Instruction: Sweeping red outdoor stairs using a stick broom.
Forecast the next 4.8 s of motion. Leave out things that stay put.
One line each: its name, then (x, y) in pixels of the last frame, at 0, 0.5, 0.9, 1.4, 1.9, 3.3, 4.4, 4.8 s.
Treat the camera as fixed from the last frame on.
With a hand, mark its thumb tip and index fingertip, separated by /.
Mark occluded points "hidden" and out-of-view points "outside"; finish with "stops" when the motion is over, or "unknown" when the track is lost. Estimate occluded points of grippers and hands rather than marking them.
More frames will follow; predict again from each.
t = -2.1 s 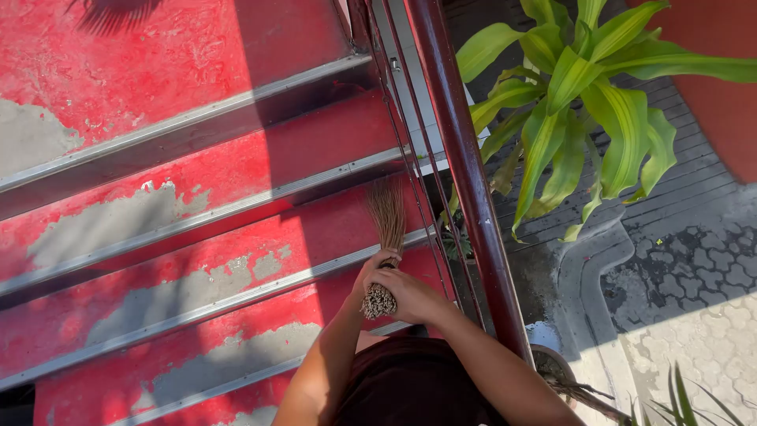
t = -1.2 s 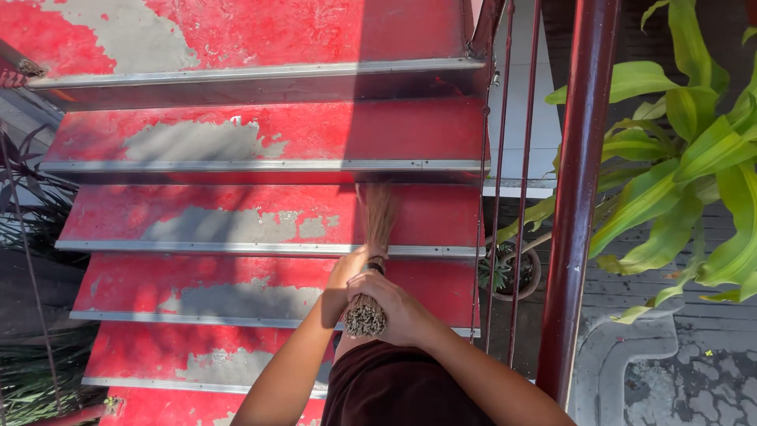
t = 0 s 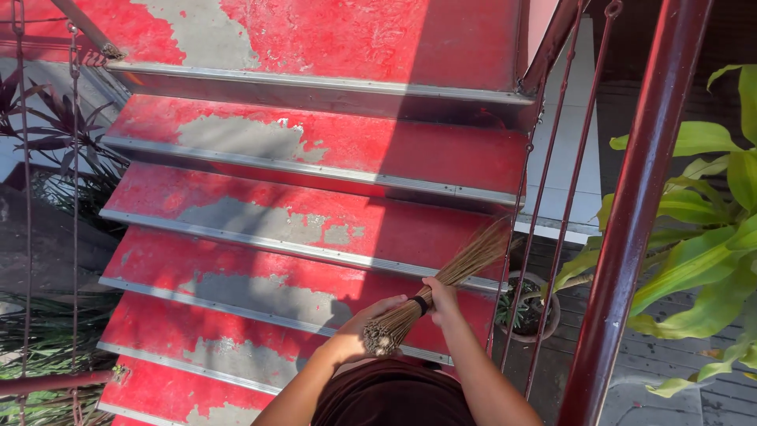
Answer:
stick broom: (438, 288) (386, 285) (328, 284) (260, 293) (236, 287) (137, 238) (52, 226) (9, 221)
left hand: (397, 346)/(405, 302) (361, 361)/(365, 320) (320, 374)/(326, 334) (239, 384)/(250, 350) (193, 368)/(200, 342) (71, 295)/(87, 274) outside outside
right hand: (426, 278)/(429, 281) (382, 283)/(391, 276) (328, 287)/(335, 279) (275, 289)/(281, 284) (252, 284)/(260, 281) (166, 242)/(176, 241) (91, 239)/(83, 247) (44, 229)/(56, 225)

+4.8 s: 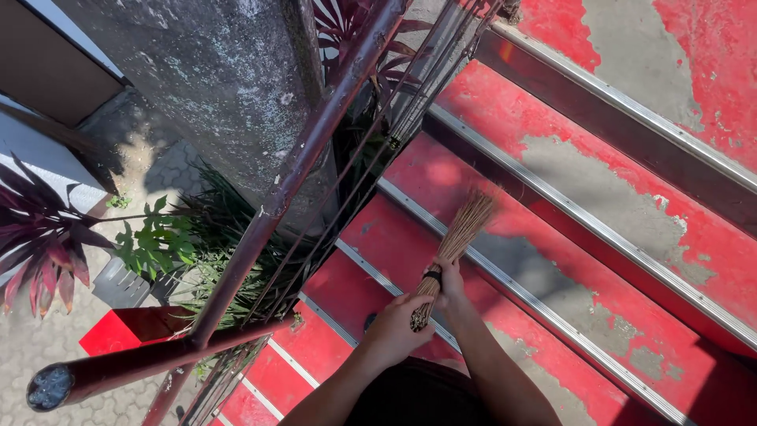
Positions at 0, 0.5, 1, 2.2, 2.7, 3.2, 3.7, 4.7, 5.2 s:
stick broom: (447, 258) (427, 269) (530, 358) (410, 325) (418, 357) (369, 350) (380, 330) (402, 362) (421, 388)
left hand: (434, 328)/(428, 296) (430, 320)/(435, 300) (491, 364)/(519, 342) (402, 336)/(414, 321) (405, 374)/(422, 369) (372, 371)/(381, 363) (375, 352)/(387, 347) (373, 383)/(398, 371) (386, 397)/(414, 380)
right hand: (436, 257)/(443, 252) (426, 277)/(428, 274) (527, 361)/(526, 349) (431, 358)/(428, 342) (403, 385)/(414, 365) (382, 383)/(369, 379) (379, 368)/(374, 356) (390, 392)/(391, 384) (399, 411)/(414, 395)

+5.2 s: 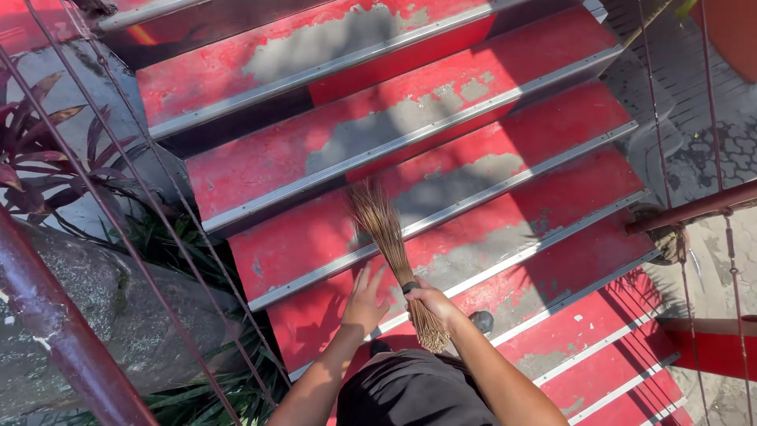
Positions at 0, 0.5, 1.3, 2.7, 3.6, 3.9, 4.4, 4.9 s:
stick broom: (400, 265) (419, 248) (482, 223) (573, 162) (633, 155) (659, 152) (694, 127) (720, 120)
left hand: (389, 302)/(383, 264) (437, 285)/(438, 249) (507, 249)/(510, 217) (586, 186)/(590, 152) (638, 175)/(645, 147) (655, 182)/(660, 152) (706, 146)/(708, 112) (740, 141)/(749, 104)
right hand: (409, 295)/(405, 276) (452, 268)/(442, 264) (518, 248)/(497, 237) (622, 176)/(592, 176) (648, 181)/(641, 172) (677, 175)/(662, 165) (700, 156)/(691, 146) (730, 145)/(707, 141)

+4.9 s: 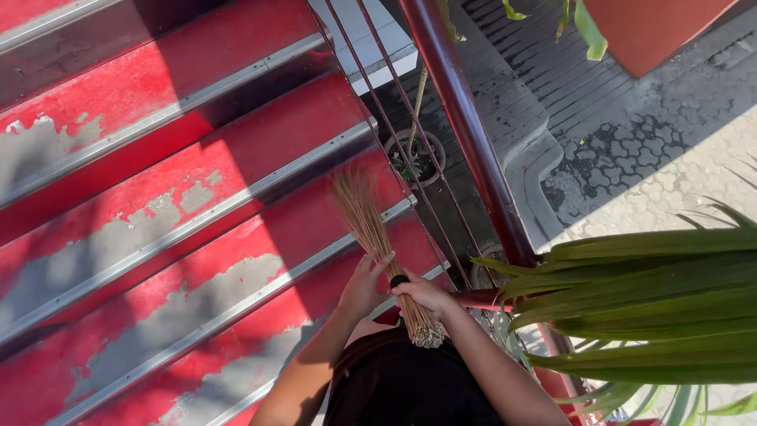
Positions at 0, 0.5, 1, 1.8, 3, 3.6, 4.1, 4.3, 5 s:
stick broom: (384, 260) (376, 262) (369, 270) (322, 346) outside (374, 400) (389, 390) (422, 386) (442, 369)
left hand: (389, 296)/(392, 252) (394, 280)/(393, 262) (372, 290)/(375, 273) (317, 375)/(327, 360) outside outside/(384, 410) outside/(404, 404) outside/(426, 400) (447, 417)/(450, 380)
right hand: (396, 291)/(401, 268) (403, 276)/(395, 281) (363, 296)/(379, 273) (307, 379)/(307, 376) outside outside/(378, 408) (397, 423)/(397, 401) (431, 416)/(424, 400) (460, 385)/(458, 389)

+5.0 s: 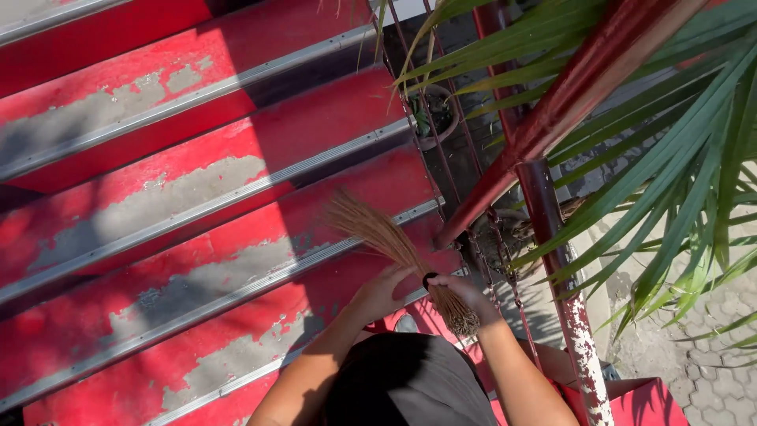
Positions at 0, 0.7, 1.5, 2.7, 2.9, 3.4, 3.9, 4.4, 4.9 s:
stick broom: (408, 260) (422, 269) (355, 281) (187, 338) (187, 342) (119, 374) (52, 416) outside outside
left hand: (405, 303)/(414, 264) (412, 308)/(421, 260) (369, 328)/(375, 298) (192, 400)/(184, 360) (183, 408)/(182, 373) outside/(124, 395) outside outside outside
right hand: (426, 276)/(424, 286) (442, 298)/(440, 296) (373, 306)/(370, 300) (193, 363)/(189, 370) (193, 349)/(188, 366) (126, 392)/(132, 395) (66, 425)/outside outside outside

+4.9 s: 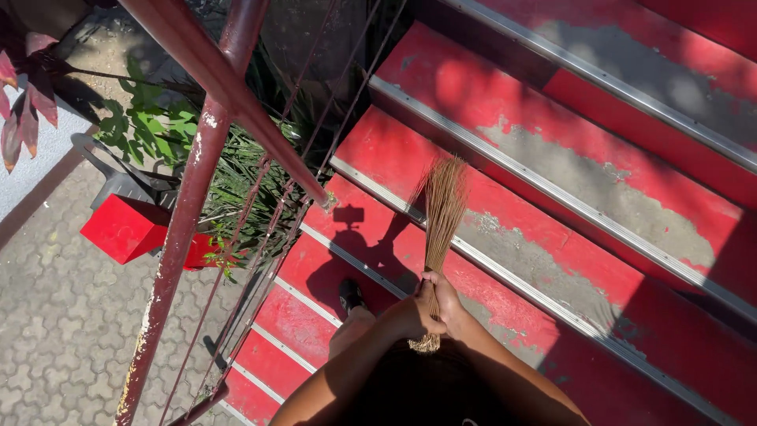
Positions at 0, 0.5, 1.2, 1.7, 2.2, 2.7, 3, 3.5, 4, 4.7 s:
stick broom: (435, 256) (374, 216) (343, 250) (358, 255) (362, 286) (395, 333) (403, 343) (409, 354) (401, 373) outside
left hand: (445, 328)/(420, 274) (370, 271)/(365, 246) (342, 269)/(345, 226) (354, 272)/(371, 257) (358, 294)/(370, 284) (376, 366)/(396, 348) (365, 371)/(382, 354) (362, 376)/(382, 355) (365, 390)/(393, 373) outside
right hand: (423, 277)/(422, 284) (368, 236)/(367, 242) (353, 269)/(351, 279) (362, 274)/(354, 286) (348, 298)/(345, 296) (394, 342)/(389, 341) (395, 359)/(394, 352) (400, 371)/(394, 374) (394, 383)/(401, 372) outside

